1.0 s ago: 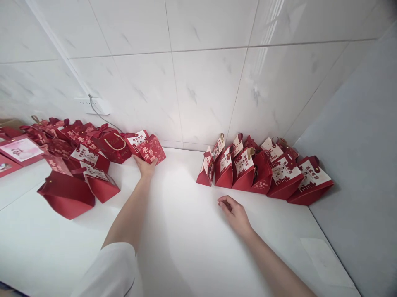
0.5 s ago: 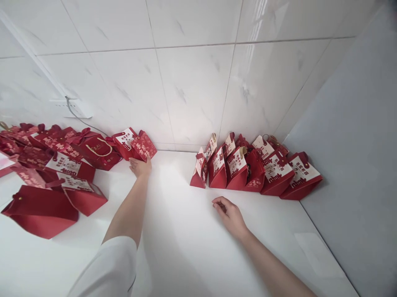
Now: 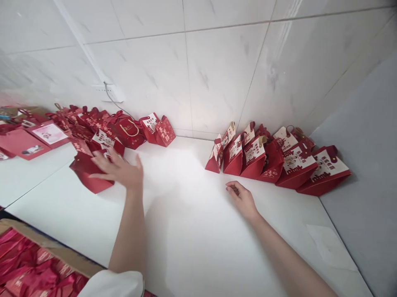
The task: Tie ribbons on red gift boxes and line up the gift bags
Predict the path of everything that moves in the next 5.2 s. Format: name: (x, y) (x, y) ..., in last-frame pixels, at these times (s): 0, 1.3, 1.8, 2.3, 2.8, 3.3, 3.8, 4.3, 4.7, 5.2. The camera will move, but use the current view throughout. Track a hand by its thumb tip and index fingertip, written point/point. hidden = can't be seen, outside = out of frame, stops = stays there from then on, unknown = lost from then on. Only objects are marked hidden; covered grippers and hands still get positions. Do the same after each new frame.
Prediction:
plain red folded gift box: (91, 175) (91, 175) (128, 149) (162, 146) (170, 133) (168, 127) stops
red gift box with white printed flap: hidden (149, 157) (151, 156) (175, 154) (181, 136) (182, 128) stops
small red gift box with cream tag: (215, 157) (215, 157) (215, 157) (215, 157) (215, 157) (215, 157) (214, 150) (190, 138) (191, 133) (193, 131)
red gift box with white flap and red loop: (233, 157) (233, 157) (233, 157) (233, 157) (233, 157) (233, 157) (231, 152) (203, 144) (205, 132) (206, 133)
left hand: (141, 156)/(113, 149) (138, 165)/(136, 165) (132, 156)/(117, 153) (166, 161)/(159, 151) (170, 146)/(163, 141) (173, 145)/(169, 141) (219, 158)/(213, 144) (195, 150)/(183, 140) (199, 146)/(183, 143) (203, 150)/(188, 139)
right hand: (229, 187)/(227, 187) (229, 187)/(226, 188) (219, 193)/(216, 188) (180, 160)/(186, 151) (183, 145)/(187, 138) (190, 166)/(189, 154) (229, 155)/(239, 147) (203, 153)/(210, 143) (205, 143)/(209, 136) (251, 150)/(273, 140)

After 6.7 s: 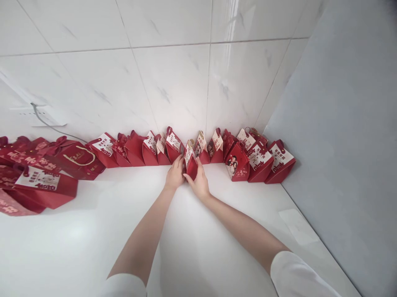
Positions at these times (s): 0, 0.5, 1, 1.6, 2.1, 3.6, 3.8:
red gift box with white flap and gold handle: (191, 161) (196, 165) (204, 193) (204, 192) (205, 191) (203, 189) (183, 192)
small red gift box with cream tag and gold loop: (202, 147) (202, 147) (190, 151) stops
small red gift box with cream tag and red loop: (216, 146) (216, 146) (216, 146) (214, 145) (205, 145) (204, 149) (204, 149)
small dark red gift box with ribbon: (228, 144) (228, 144) (228, 144) (224, 141) (214, 142) (215, 149) (215, 149)
left hand: (184, 169)/(184, 157) (199, 180)/(185, 158) (203, 207)/(195, 178) (203, 206)/(196, 178) (205, 206)/(198, 177) (202, 204)/(191, 175) (183, 208)/(174, 175)
right hand: (186, 173)/(197, 158) (210, 155)/(214, 147) (196, 155)/(200, 147) (214, 144)/(233, 138) (207, 145)/(217, 137) (267, 162)/(285, 151) (249, 174)/(259, 168)

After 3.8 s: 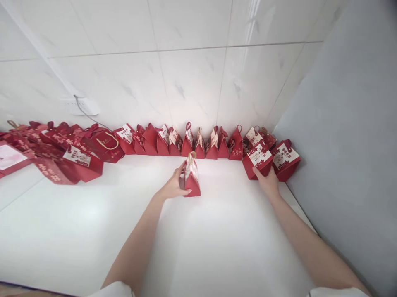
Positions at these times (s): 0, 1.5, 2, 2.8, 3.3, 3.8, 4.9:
red gift box with white flap and gold handle: (192, 177) (139, 155) (139, 155) (116, 159) (112, 151) stops
large red gift box with white printed flap: (258, 160) (155, 158) (154, 158) (130, 159) stops
large red gift box with white flap and red handle: (285, 160) (285, 160) (285, 160) (285, 160) (285, 160) (273, 166) (150, 155)
red hexagonal gift box with ribbon bow and gold cord: (104, 144) (104, 144) (104, 144) (62, 146) (182, 161) (191, 170) (195, 181)
right hand: (253, 168)/(264, 164) (165, 180)/(167, 166) (164, 180)/(167, 166) (140, 177)/(142, 164) (210, 166)/(206, 165) (274, 161)/(279, 164) (194, 159)/(186, 154)

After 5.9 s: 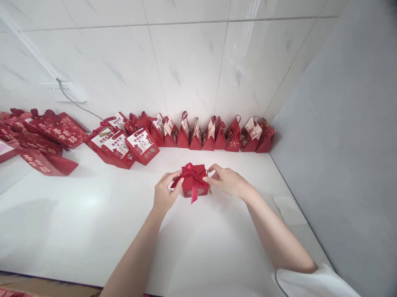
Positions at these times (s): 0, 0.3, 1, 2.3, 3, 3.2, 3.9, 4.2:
red hexagonal gift box with ribbon bow and gold cord: (194, 181) (194, 181) (187, 182) (186, 185) (188, 188) (189, 188) (189, 188) (183, 185)
left hand: (181, 180)/(182, 172) (182, 182)/(183, 175) (175, 177)/(176, 189) (182, 178)/(181, 179) (182, 179)/(182, 186) (179, 179)/(178, 187) (176, 177)/(174, 187) (170, 175)/(167, 187)
right hand: (206, 178)/(208, 174) (205, 189)/(200, 172) (207, 178)/(201, 175) (190, 181)/(187, 180) (192, 186)/(192, 185) (194, 179)/(195, 177) (205, 174)/(207, 179) (189, 191)/(194, 205)

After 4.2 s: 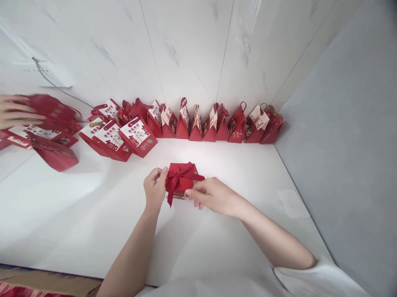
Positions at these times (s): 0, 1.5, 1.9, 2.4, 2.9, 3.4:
red hexagonal gift box with ribbon bow and gold cord: (182, 180) (182, 179) (182, 179) (180, 192) (180, 192) (185, 194)
left hand: (168, 169)/(165, 181) (182, 174)/(175, 164) (183, 175)/(176, 164) (169, 173)/(174, 173) (171, 185)/(162, 193) (170, 179)/(162, 189)
right hand: (189, 188)/(194, 201) (177, 198)/(181, 209) (177, 202)/(180, 212) (196, 181)/(198, 187) (191, 181)/(189, 173) (203, 184)/(200, 171)

